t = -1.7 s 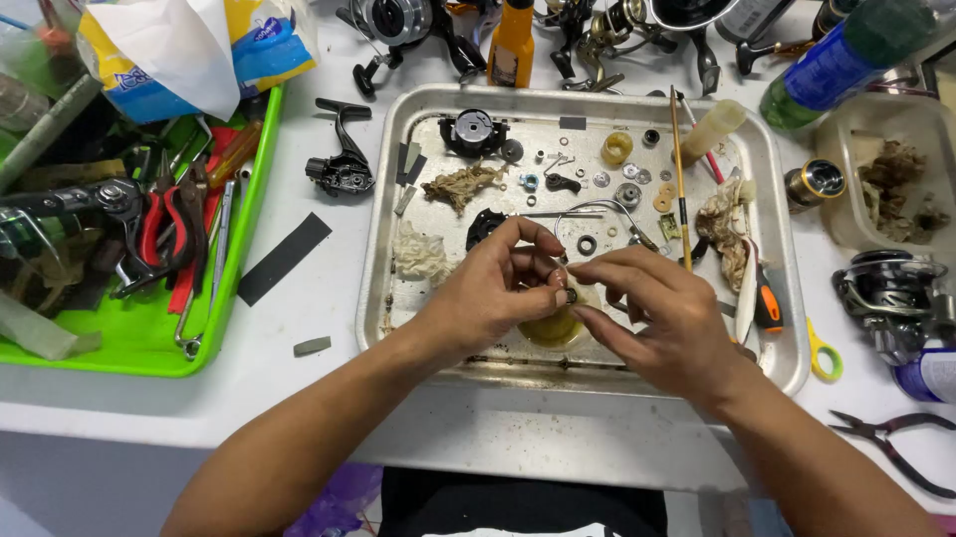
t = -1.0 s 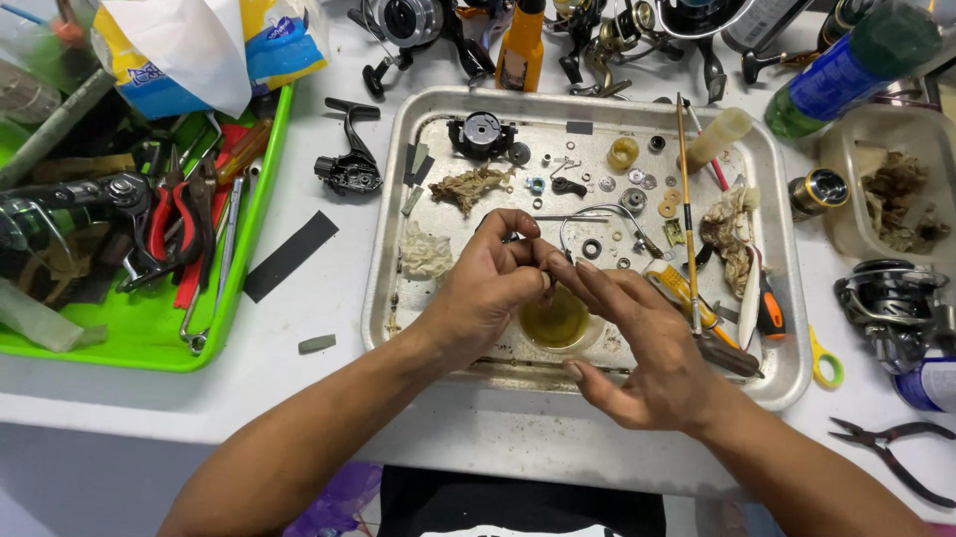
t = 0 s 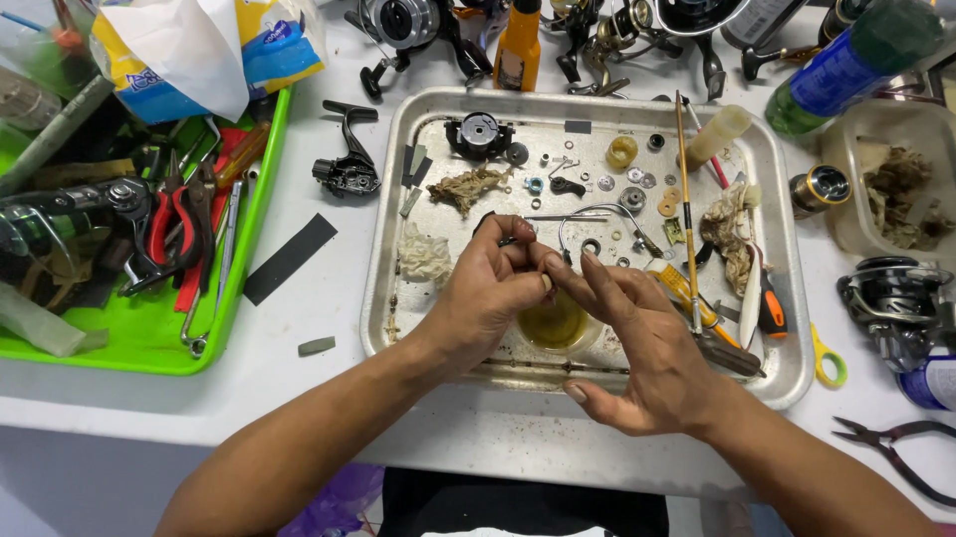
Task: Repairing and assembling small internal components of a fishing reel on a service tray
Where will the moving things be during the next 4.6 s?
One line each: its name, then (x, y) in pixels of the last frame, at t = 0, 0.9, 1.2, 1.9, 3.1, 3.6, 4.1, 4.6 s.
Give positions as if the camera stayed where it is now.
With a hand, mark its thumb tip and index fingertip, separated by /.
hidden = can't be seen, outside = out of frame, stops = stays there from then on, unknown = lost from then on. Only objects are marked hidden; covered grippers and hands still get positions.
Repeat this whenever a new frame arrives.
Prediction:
left hand: (546, 288)/(528, 235) (578, 314)/(563, 246) (581, 318)/(566, 258) (576, 316)/(571, 259) (579, 312)/(571, 259) (578, 308)/(571, 258) (571, 307)/(569, 252) (580, 317)/(577, 256)
right hand: (562, 387)/(578, 251) (583, 323)/(584, 291) (587, 319)/(587, 302) (590, 325)/(596, 309) (588, 322)/(592, 301) (589, 319)/(592, 298) (587, 314)/(592, 301) (592, 311)/(591, 306)

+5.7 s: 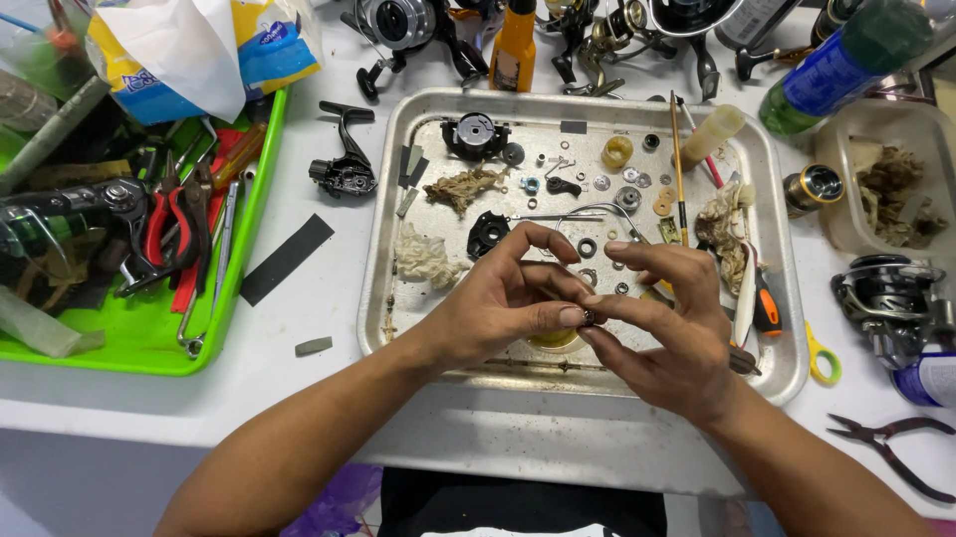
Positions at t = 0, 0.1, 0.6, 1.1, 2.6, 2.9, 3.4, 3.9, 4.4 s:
small metal bearing: (589, 318) (589, 316) (588, 311) (586, 308) (590, 293) (590, 284) (584, 288) (580, 295) (571, 302)
crumpled white tissue: (426, 260) (426, 260) (426, 260) (426, 260) hidden (445, 271) (452, 226) (435, 208) hidden
left hand: (576, 316)/(574, 257) (576, 316)/(575, 256) (573, 311)/(570, 252) (573, 307)/(572, 252) (513, 266)/(510, 221) (430, 283)/(440, 253) (441, 249)/(474, 221) (449, 223)/(468, 192) (441, 224)/(463, 149)
right hand: (582, 319)/(589, 304) (583, 316)/(585, 302) (582, 309)/(583, 295) (580, 310)/(582, 292) (586, 298)/(589, 281) (590, 285)/(590, 268) (582, 293)/(584, 272) (575, 303)/(587, 280) (565, 316)/(579, 288)

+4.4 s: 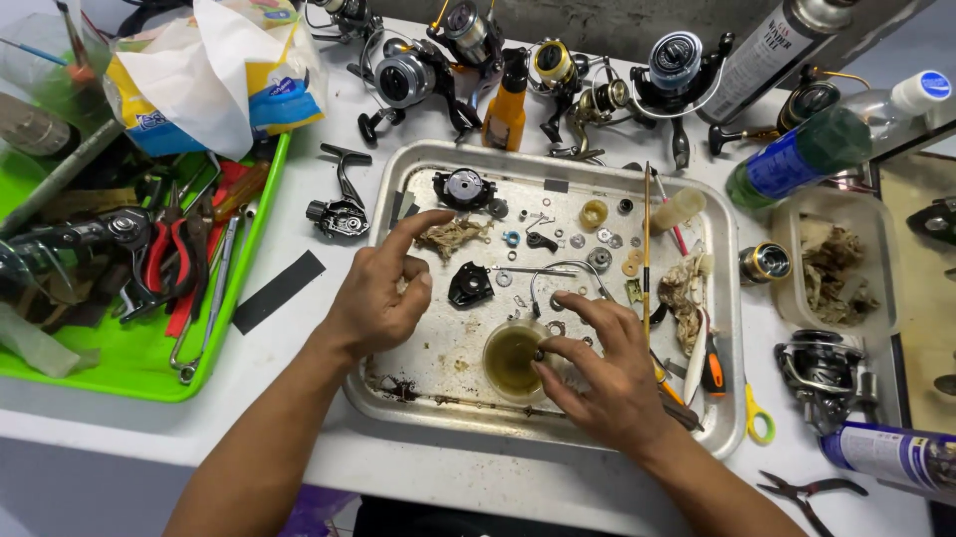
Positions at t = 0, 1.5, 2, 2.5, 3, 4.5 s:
crumpled white tissue: hidden (454, 303) (445, 308) (442, 317) (440, 327) hidden
left hand: (425, 280)/(450, 214) (468, 305)/(478, 269) (445, 291)/(487, 240) (442, 288)/(486, 250) (440, 295)/(455, 251) (428, 280)/(471, 223)

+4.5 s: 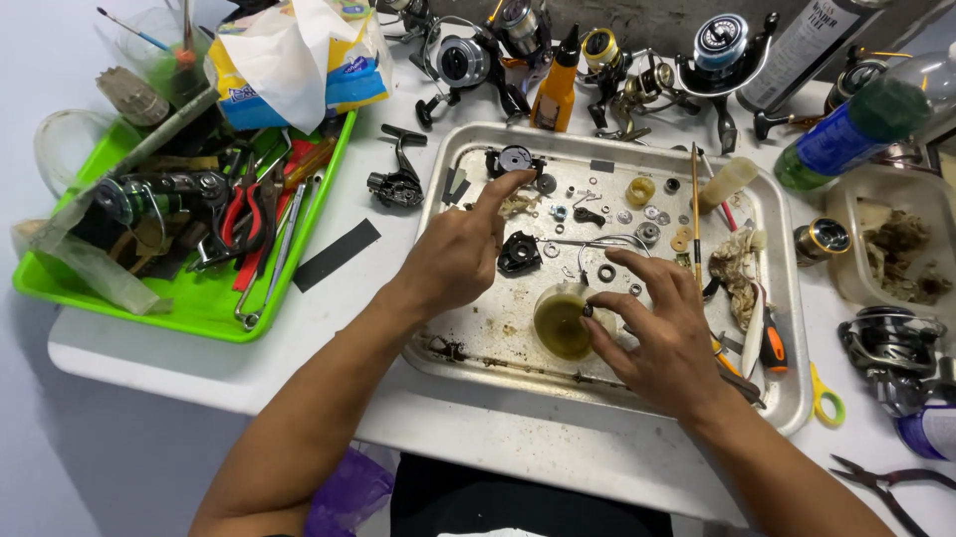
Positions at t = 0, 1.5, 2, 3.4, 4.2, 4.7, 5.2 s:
small metal bearing: (587, 310) (583, 310) (587, 309) (607, 296) (632, 288) stops
dark metal pliers: hidden hidden hidden (497, 208) (587, 304) (595, 304) (592, 311)
left hand: (482, 235)/(527, 175) (293, 224)/(253, 208) (279, 223)/(257, 227) (465, 229)/(515, 211) (566, 323)/(583, 316) (570, 322)/(556, 334) (569, 324)/(567, 339)
right hand: (587, 315)/(592, 298) (579, 315)/(590, 301) (587, 314)/(594, 301) (606, 308)/(611, 284) (629, 306)/(632, 289) (630, 301)/(626, 290) (630, 311)/(630, 298)

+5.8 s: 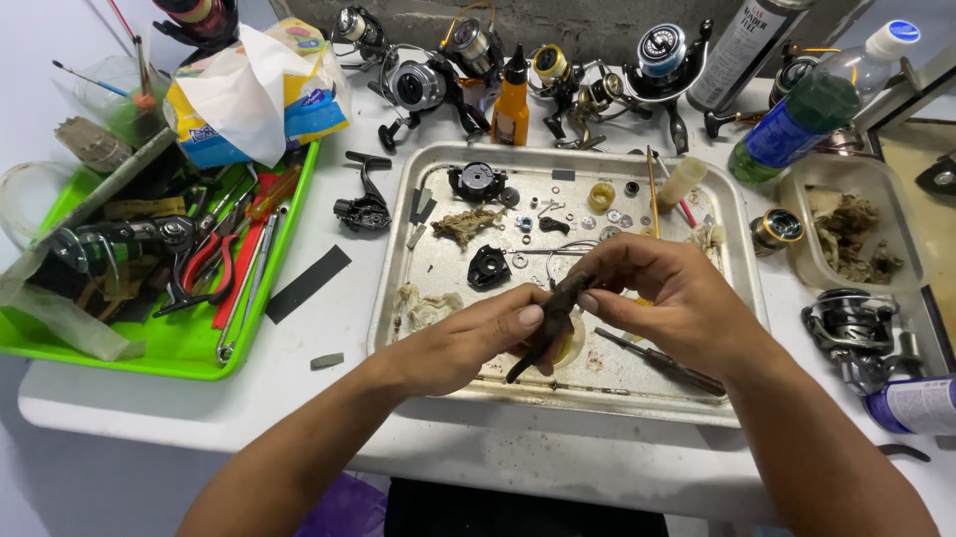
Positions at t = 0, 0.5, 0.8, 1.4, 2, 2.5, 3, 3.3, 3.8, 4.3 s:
small metal bearing: (581, 286) (578, 287) (571, 288) (556, 290) hidden hidden hidden hidden hidden hidden
dark metal pliers: (556, 310) (559, 311) (552, 304) (546, 321) (553, 319) (552, 321) (542, 321) (540, 321) (538, 331) (538, 330)
left hand: (538, 314)/(558, 343) (564, 277)/(571, 347) (540, 268)/(566, 346) (537, 286)/(560, 360) (563, 362)/(585, 349) (556, 358)/(569, 355) (539, 360)/(548, 357) (529, 279)/(551, 359) (537, 285)/(550, 367) (536, 288)/(550, 365)
right hand: (582, 301)/(569, 282) (580, 301)/(569, 286) (578, 300)/(570, 277) (563, 306)/(563, 300) (565, 298)/(568, 299) (568, 299)/(567, 298) (553, 308)/(557, 309) (559, 298)/(554, 302) (552, 310)/(556, 309) (550, 311)/(553, 313)

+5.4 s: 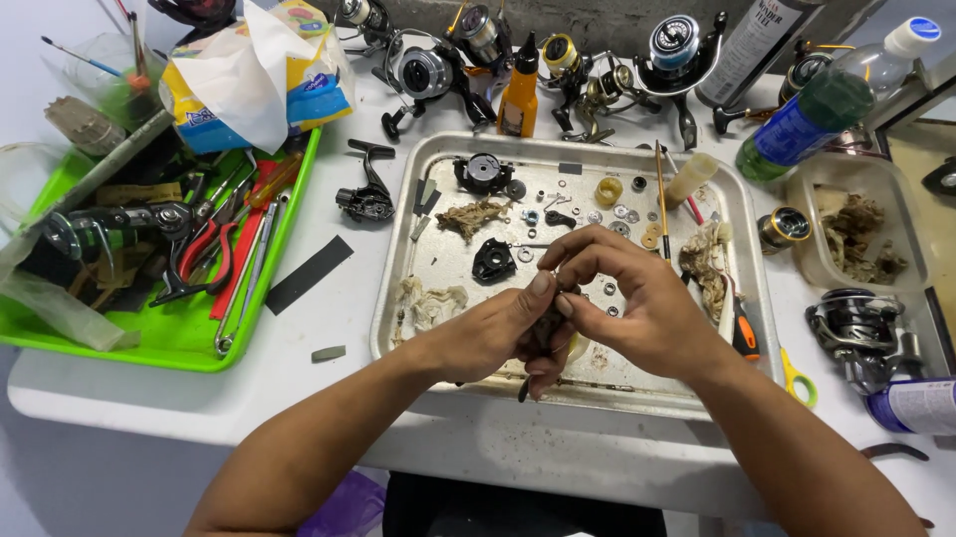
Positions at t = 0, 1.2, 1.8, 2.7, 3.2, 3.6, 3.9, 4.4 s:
dark metal pliers: (545, 324) (542, 332) (496, 261) (488, 254) (488, 252) (490, 253) (495, 259) (494, 264)
yellow-handled screwdriver: hidden hidden (656, 310) (656, 310) (656, 310) (656, 310) (653, 303) (715, 296)
left hand: (547, 279)/(553, 363) (553, 287)/(548, 361) (482, 230)/(512, 290) (474, 226)/(487, 287) (477, 228)/(489, 284) (481, 226)/(490, 284) (482, 224)/(505, 291) (487, 225)/(506, 293)
right hand: (557, 300)/(564, 299) (561, 309)/(568, 300) (670, 279)/(671, 284) (750, 302)/(763, 290) (726, 308)/(759, 309) (723, 294)/(755, 290) (642, 315)/(662, 288) (689, 312)/(722, 288)

